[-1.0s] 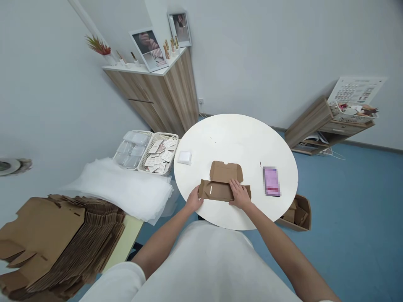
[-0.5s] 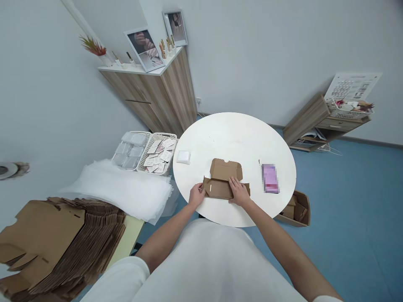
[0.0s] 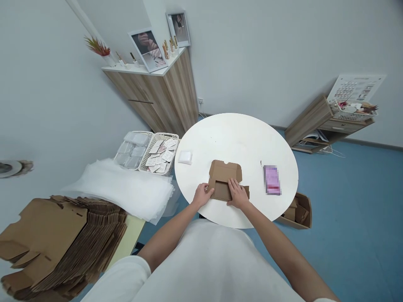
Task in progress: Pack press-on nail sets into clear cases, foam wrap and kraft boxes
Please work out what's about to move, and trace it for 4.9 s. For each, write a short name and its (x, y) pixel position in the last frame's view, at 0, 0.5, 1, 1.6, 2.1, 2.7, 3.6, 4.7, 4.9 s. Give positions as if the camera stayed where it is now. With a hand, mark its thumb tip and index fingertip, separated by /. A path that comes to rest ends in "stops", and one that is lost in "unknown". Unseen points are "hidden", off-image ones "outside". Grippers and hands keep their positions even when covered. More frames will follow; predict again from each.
kraft mailer box: (224, 181) (223, 183) (222, 182) (224, 182) (224, 181) (226, 181) (227, 181) (233, 169) (233, 169)
left hand: (213, 190)/(209, 186) (209, 191)/(209, 191) (214, 196)/(209, 181) (216, 205)/(213, 181) (218, 205)/(214, 181) (219, 205)/(215, 180) (213, 193)/(212, 190) (215, 185)/(214, 182) (205, 186)/(204, 184)
right hand: (228, 204)/(228, 181) (227, 210)/(227, 183) (228, 209)/(227, 183) (242, 194)/(250, 183) (242, 196)/(240, 189) (238, 195)/(240, 193) (238, 195)/(242, 194) (248, 189)/(249, 186) (249, 187)/(253, 182)

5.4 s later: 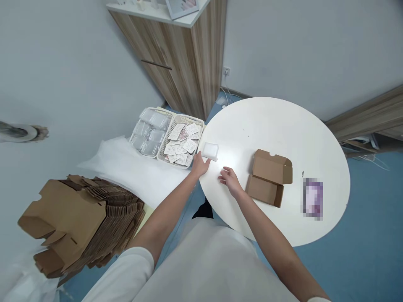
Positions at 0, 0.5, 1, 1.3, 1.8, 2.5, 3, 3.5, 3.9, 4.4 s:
kraft mailer box: (269, 179) (269, 179) (269, 179) (269, 179) (269, 179) (268, 179) (264, 178) (262, 180) (266, 179) (265, 191)
white foam-wrapped nail case: (210, 151) (212, 151) (226, 167) (266, 192) (272, 195) (273, 201) stops
left hand: (209, 160)/(201, 153) (209, 154)/(206, 150) (219, 168)/(216, 166) (252, 188)/(248, 185) (257, 193)/(255, 187) (254, 186)/(252, 181) (250, 185)/(250, 190) unknown
right hand: (223, 171)/(224, 168) (218, 154)/(218, 155) (232, 172)/(233, 171) (268, 196)/(269, 194) (273, 199)/(271, 195) (282, 202)/(280, 195) (279, 203)/(274, 196) (295, 187)/(285, 185) (303, 180)/(284, 174) (307, 196)/(285, 189)

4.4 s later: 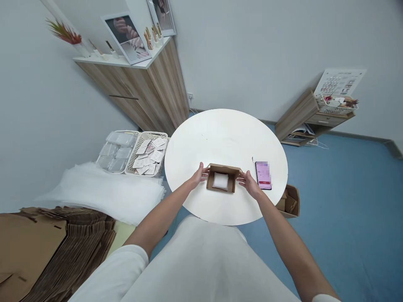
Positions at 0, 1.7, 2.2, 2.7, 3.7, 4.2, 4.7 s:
left hand: (201, 163)/(211, 170) (206, 187)/(210, 186) (206, 181)/(207, 185) (208, 181)/(209, 181) (206, 181)/(211, 173) (206, 182)/(210, 174) (208, 178)/(207, 177)
right hand: (249, 171)/(237, 172) (237, 192)/(235, 189) (241, 186)/(237, 187) (239, 182)/(237, 177) stops

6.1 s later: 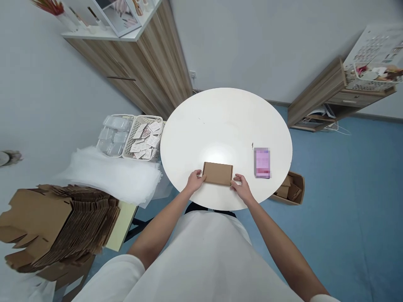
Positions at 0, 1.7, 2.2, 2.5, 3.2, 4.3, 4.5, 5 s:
kraft mailer box: (218, 174) (289, 191) (284, 182) (284, 182) hidden hidden hidden hidden
right hand: (233, 181)/(236, 175) (341, 212)/(350, 211) (322, 210)/(316, 206) (290, 194)/(285, 190) (183, 185)/(184, 181) (150, 149)/(149, 144) (155, 144)/(152, 138) (156, 145)/(154, 140)

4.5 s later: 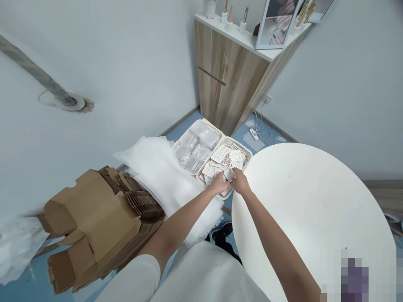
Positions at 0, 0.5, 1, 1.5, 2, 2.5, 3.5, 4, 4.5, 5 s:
pink press-on nail card: (229, 174) (228, 173) (239, 195) (299, 276) (319, 301) (324, 298) (322, 301) (321, 301) (327, 301) (320, 293)
left hand: (229, 183)/(224, 172) (228, 182)/(224, 170) (235, 194)/(236, 185) (291, 269)/(288, 259) (314, 298)/(308, 289) (319, 297)/(317, 290) (318, 295)/(313, 280) (322, 291)/(317, 273) outside/(329, 284) outside/(322, 281)
right hand: (234, 179)/(232, 169) (232, 180)/(230, 171) (248, 201)/(246, 194) (315, 295)/(314, 279) outside outside outside outside/(337, 299) outside/(339, 297) outside/(332, 287)

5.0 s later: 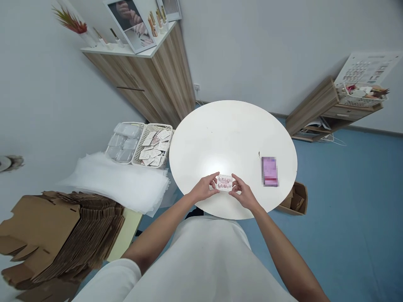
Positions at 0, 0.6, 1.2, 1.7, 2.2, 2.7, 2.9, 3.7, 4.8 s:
pink press-on nail card: (225, 182) (202, 174) (181, 164) (182, 163) (181, 158) (181, 158) (181, 158) (181, 158) hidden
left hand: (220, 192)/(220, 173) (196, 181)/(196, 168) (177, 168)/(177, 159) (177, 170)/(177, 160) (177, 167)/(177, 156) (177, 168)/(176, 158) (177, 170)/(175, 160) (142, 200)/(143, 192) (120, 139)/(120, 136)
right hand: (231, 193)/(232, 175) (207, 182)/(209, 168) (185, 169)/(187, 159) (184, 168)/(189, 159) (182, 164)/(188, 155) (184, 166)/(188, 158) (186, 168)/(190, 162) (164, 182)/(166, 180) (135, 140)/(138, 134)

